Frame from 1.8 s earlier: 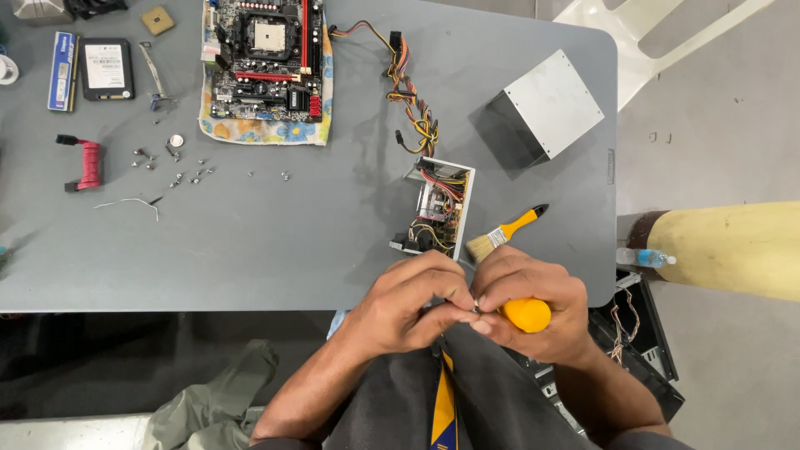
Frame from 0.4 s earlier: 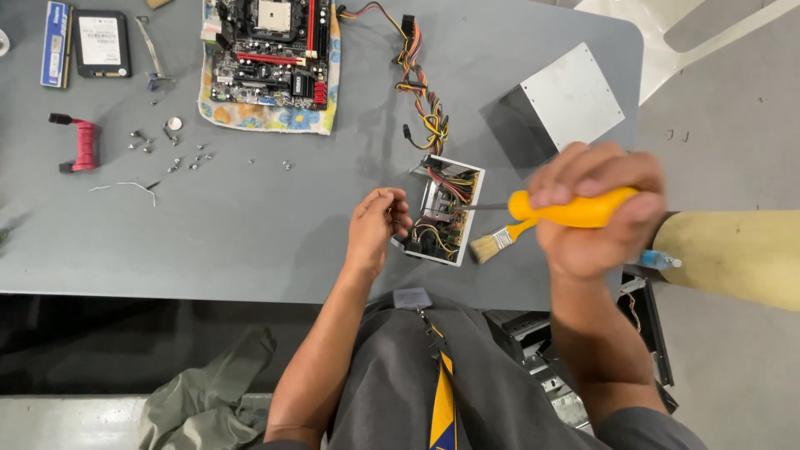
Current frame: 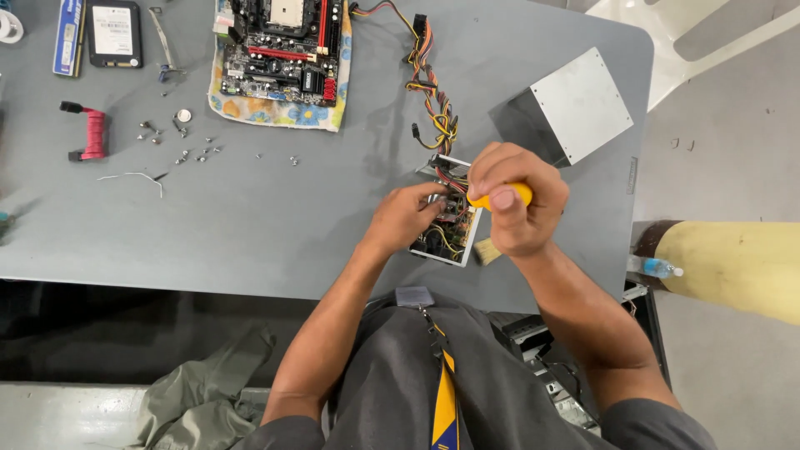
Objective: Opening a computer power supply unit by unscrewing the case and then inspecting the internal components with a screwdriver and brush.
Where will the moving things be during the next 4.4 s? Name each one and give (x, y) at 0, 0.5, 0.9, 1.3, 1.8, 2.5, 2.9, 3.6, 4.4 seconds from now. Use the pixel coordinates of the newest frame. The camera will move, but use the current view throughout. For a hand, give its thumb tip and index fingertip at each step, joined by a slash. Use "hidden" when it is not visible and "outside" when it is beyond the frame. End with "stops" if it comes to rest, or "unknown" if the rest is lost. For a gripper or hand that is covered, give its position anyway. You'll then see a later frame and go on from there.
large yellow-handled screwdriver: (488, 196) (482, 198) (481, 209) (487, 216) (496, 215) (487, 216) (494, 215) (486, 214) (511, 212)
left hand: (442, 206)/(449, 192) (453, 211)/(467, 183) (473, 208)/(455, 203) (474, 213)/(469, 197) (465, 206)/(479, 201) (485, 218)/(477, 202) (478, 212)/(482, 198) (476, 208)/(467, 205) (446, 202)/(447, 197)
right hand: (501, 188)/(480, 193) (519, 197)/(484, 173) (474, 226)/(492, 184) (456, 224)/(475, 190) (466, 217)/(490, 190) (461, 228)/(480, 190) (467, 220)/(492, 191) (461, 218)/(480, 182) (484, 208)/(512, 185)

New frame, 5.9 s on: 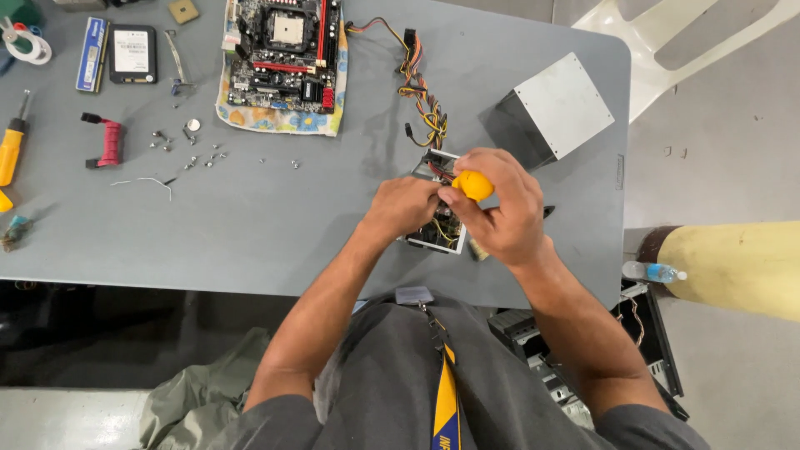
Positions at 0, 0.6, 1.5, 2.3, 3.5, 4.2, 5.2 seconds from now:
large yellow-handled screwdriver: (468, 184) (537, 189) (568, 196) (570, 198) (566, 197) (519, 192) (512, 182)
left hand: (436, 197)/(434, 206) (443, 194)/(444, 196) (443, 193)/(448, 193) (446, 195)/(448, 197) (443, 189)/(445, 192) (422, 191)/(434, 197) (448, 203)/(456, 196)
right hand: (446, 187)/(463, 160) (557, 187)/(592, 158) (624, 184)/(651, 166) (624, 188)/(652, 171) (618, 187)/(644, 171) (529, 182)/(557, 162) (504, 172)/(526, 154)

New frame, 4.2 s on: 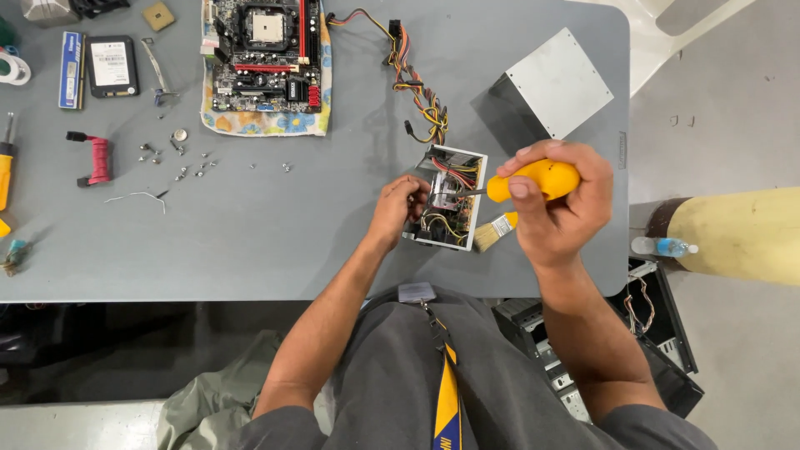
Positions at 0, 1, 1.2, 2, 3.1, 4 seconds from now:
large yellow-handled screwdriver: (509, 186) (501, 175) (498, 174) (484, 180) (505, 172) (574, 173)
left hand: (416, 184)/(429, 189) (443, 196)/(451, 188) (444, 196)/(461, 184) (471, 196)/(463, 188) (475, 189)/(474, 187) (448, 200)/(439, 197)
right hand: (518, 175)/(546, 152) (491, 165)/(514, 145) (479, 167)/(505, 144) (490, 190)/(506, 152) (498, 171)/(511, 143) (565, 172)/(585, 132)

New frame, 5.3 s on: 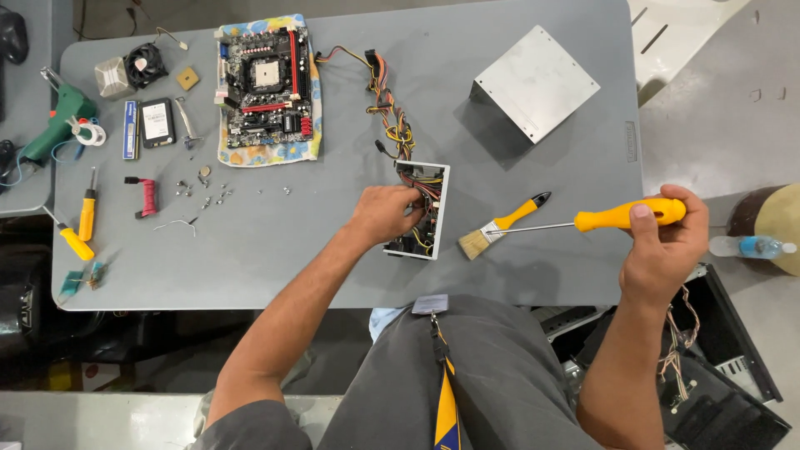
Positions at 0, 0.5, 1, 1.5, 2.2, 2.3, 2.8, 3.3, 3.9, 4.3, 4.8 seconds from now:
left hand: (418, 211)/(408, 209) (420, 209)/(410, 211) (419, 211)/(410, 212) (418, 211)/(407, 213) (416, 214)/(413, 212) (416, 214)/(417, 212) (415, 214)/(418, 213) (418, 214)/(412, 212) (415, 212)/(408, 219) (384, 215)/(380, 219) (377, 213)/(380, 214)
right hand: (643, 204)/(664, 191) (637, 205)/(658, 195) (625, 200)/(646, 190) (623, 200)/(645, 193) (630, 202)/(651, 198) (632, 202)/(652, 197) (631, 203)/(653, 200) (635, 203)/(656, 200) (634, 203)/(654, 201) (633, 204)/(654, 202) (646, 195)/(660, 197)

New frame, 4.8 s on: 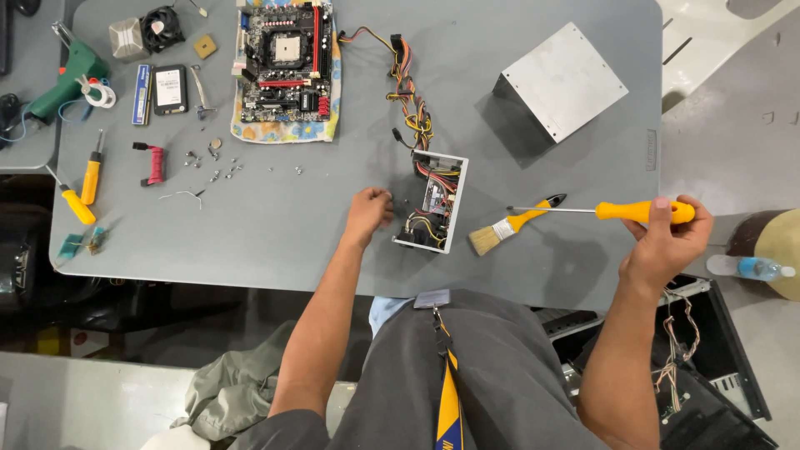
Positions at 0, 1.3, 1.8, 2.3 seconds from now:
large yellow-handled screwdriver: (606, 210) (590, 214) (585, 209) (582, 207)
left hand: (388, 195)/(390, 198) (384, 194)/(382, 190) (433, 186)/(432, 186) (429, 190)/(436, 181)
right hand: (667, 197)/(680, 201) (650, 214)/(648, 222) (644, 212)/(643, 218) (635, 211)/(644, 215)

